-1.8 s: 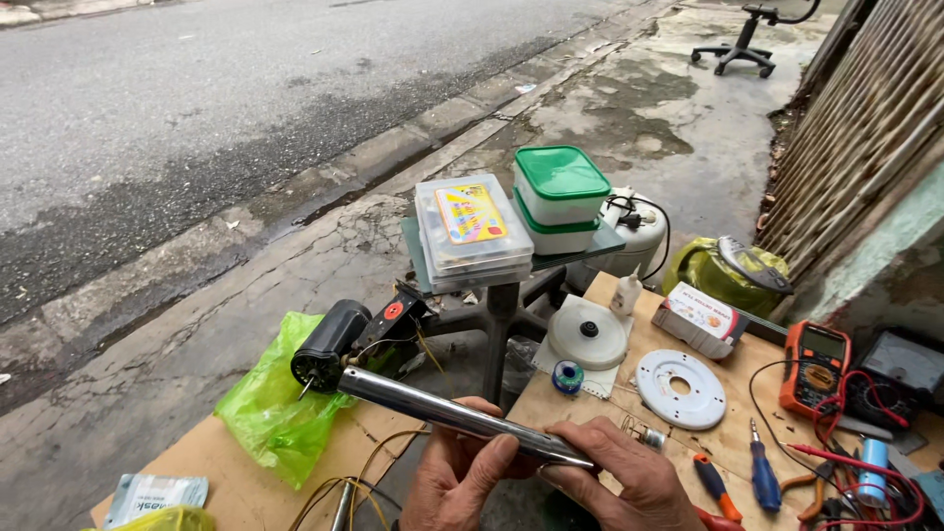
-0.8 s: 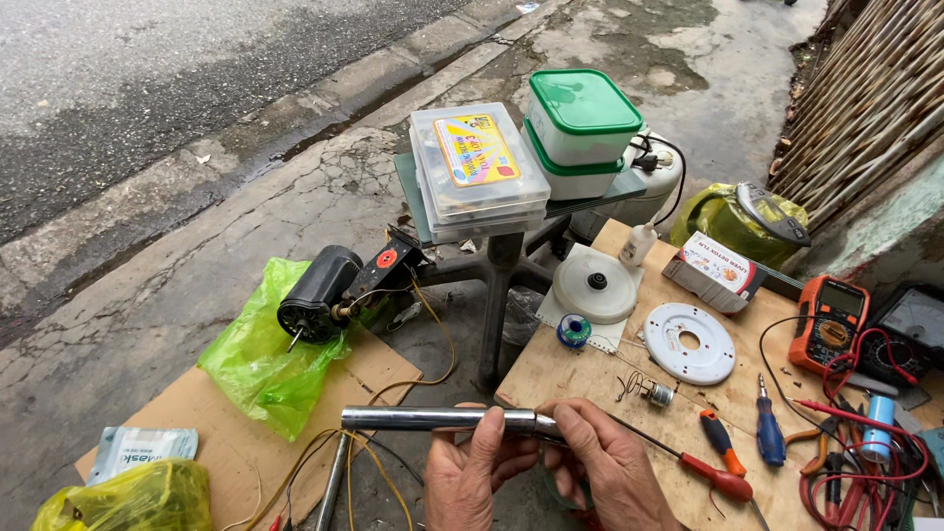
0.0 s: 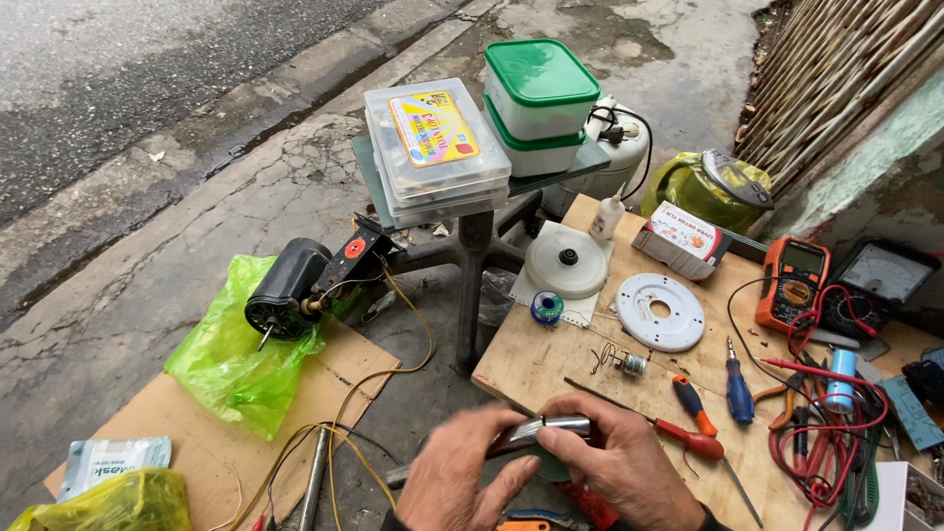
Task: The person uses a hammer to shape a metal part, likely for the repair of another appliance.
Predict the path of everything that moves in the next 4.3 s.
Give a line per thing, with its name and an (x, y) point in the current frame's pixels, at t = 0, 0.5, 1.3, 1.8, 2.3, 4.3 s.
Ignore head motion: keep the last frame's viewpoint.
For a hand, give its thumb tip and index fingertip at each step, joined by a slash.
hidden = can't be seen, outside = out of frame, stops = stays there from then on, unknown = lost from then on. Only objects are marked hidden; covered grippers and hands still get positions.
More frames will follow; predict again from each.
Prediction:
long chrome metal tube: (479, 448) (549, 479) (537, 495) (507, 461) (480, 454) (494, 521)
short chrome tube piece: (568, 426) (600, 460) (560, 474) (536, 439) (502, 425) (502, 426)
red-handled file: (653, 422) (653, 422) (653, 422) (636, 404) (588, 506) outside
left hand: (532, 466)/(525, 428) (580, 496)/(590, 457) (575, 500)/(565, 479) (538, 459)/(532, 442) (508, 448)/(497, 430) (488, 438)/(505, 426)
right hand: (543, 440)/(539, 434) (596, 447)/(596, 467) (570, 449)/(551, 454) (655, 432)/(645, 412) outside/(589, 509) outside

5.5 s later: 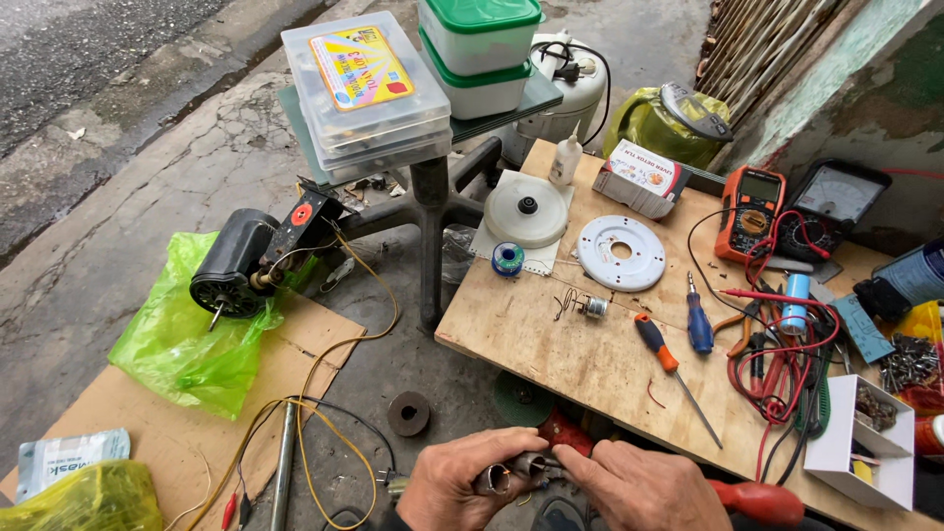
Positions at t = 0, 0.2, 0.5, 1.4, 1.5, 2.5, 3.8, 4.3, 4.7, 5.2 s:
long chrome metal tube: (493, 479) (492, 474) (487, 463) (491, 495) (487, 505) (479, 478) (489, 448) (488, 450) (496, 478) (506, 513)
short chrome tube piece: (529, 466) (526, 455) (521, 443) (535, 393) (535, 389) (525, 399) (526, 413) (526, 416) (523, 414) (532, 430)
red-handled file: (693, 493) (668, 509) (552, 457) (581, 427) (574, 422) (570, 437) (560, 440) (559, 442) (554, 439) (683, 453)
left hand: (539, 485)/(542, 452) (532, 465)/(536, 443) (542, 464)/(531, 432) (497, 417)/(520, 444) (494, 421)/(509, 434) (464, 407)/(516, 436) (513, 451)/(526, 420) (507, 457)/(512, 425) (509, 446)/(513, 406) (536, 472)/(549, 425)
right hand: (588, 477)/(560, 455) (565, 475)/(558, 450) (556, 471)/(550, 446) (570, 433)/(548, 390) (572, 429)/(548, 388) (558, 437)/(538, 395) (565, 453)/(541, 409) (561, 454)/(539, 414) (559, 452)/(538, 412) (575, 449)/(545, 418)

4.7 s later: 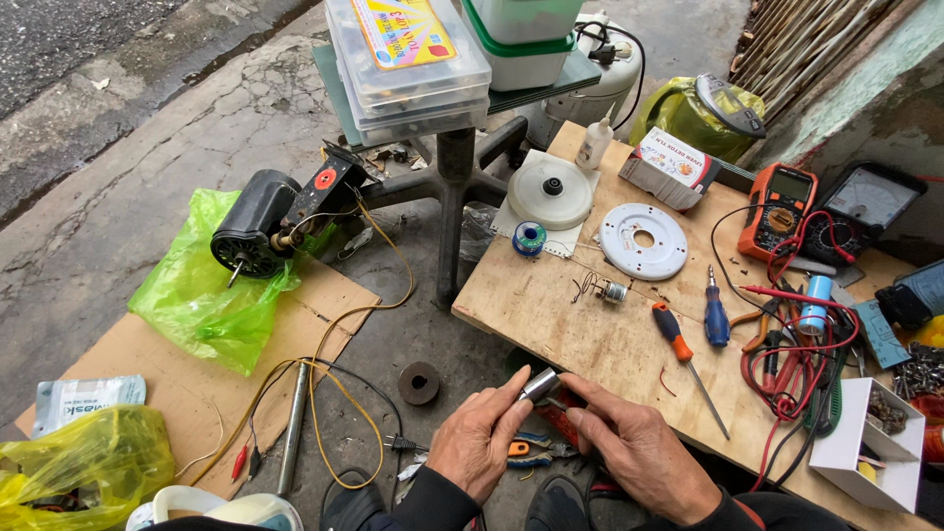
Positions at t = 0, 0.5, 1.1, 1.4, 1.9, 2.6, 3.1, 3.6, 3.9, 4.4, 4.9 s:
long chrome metal tube: (510, 444) (518, 477) (524, 491) (531, 494) (547, 508) (598, 484) (606, 484) (617, 482) (622, 477) (612, 471) (609, 475)
short chrome tube piece: (540, 385) (548, 400) (549, 413) (552, 422) (553, 435) (591, 407) (601, 407) (631, 392) (637, 392) (628, 390) (623, 392)
red-handled file: (569, 412) (701, 431) (695, 424) (697, 424) (702, 439) (764, 395) (780, 415) (780, 388) (779, 397) (797, 408) (794, 399)
left hand: (525, 413)/(530, 377) (550, 441)/(565, 398) (556, 455)/(556, 432) (561, 463)/(576, 433) (571, 474)/(578, 438) (615, 444)/(613, 426) (624, 445)/(617, 419) (648, 435)/(647, 405) (657, 432)/(657, 399) (648, 425)/(634, 430) (644, 426)/(639, 405)
right hand: (574, 424)/(555, 385) (591, 421)/(563, 390) (591, 432)/(562, 403) (593, 439)/(562, 409) (594, 452)/(558, 420) (647, 427)/(594, 393) (657, 433)/(615, 391) (683, 407)/(636, 374) (679, 406)/(635, 374) (671, 416)/(632, 375) (671, 412)/(629, 375)

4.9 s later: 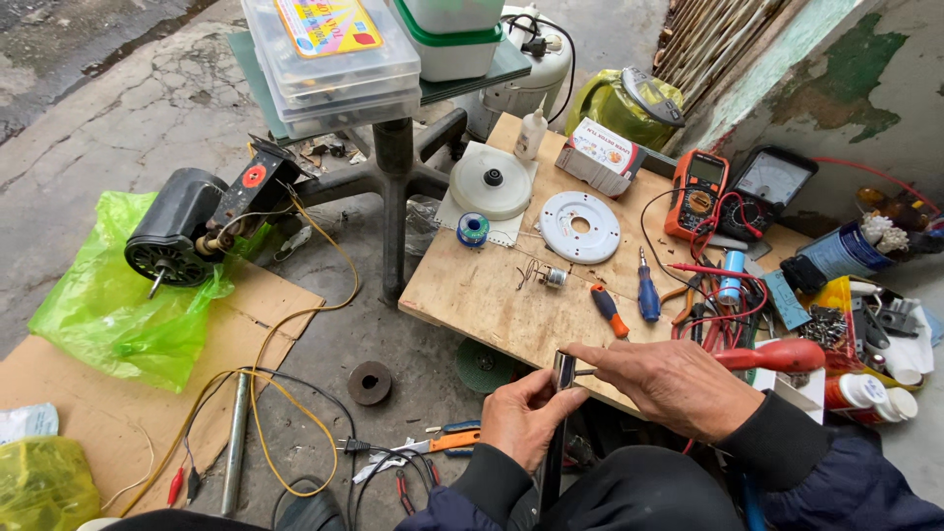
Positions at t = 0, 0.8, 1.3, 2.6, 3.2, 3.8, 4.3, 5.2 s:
long chrome metal tube: (555, 450) (453, 397) (450, 366) (464, 359) stops
short chrome tube piece: (563, 370) (455, 355) (457, 349) (469, 346) stops
red-handled file: (711, 361) (561, 351) (546, 336) (565, 365) (569, 385) (545, 397) stops
left hand: (584, 400)/(579, 382) (467, 383)/(456, 357) (467, 372)/(459, 355) (476, 370)/(473, 351) stops
right hand: (608, 384)/(569, 353) (493, 364)/(457, 346) (485, 358)/(459, 340) (492, 360)/(476, 342) (493, 366)/(505, 363) (533, 413)/(513, 405) (540, 424)/(534, 390) (546, 424)/(540, 392)

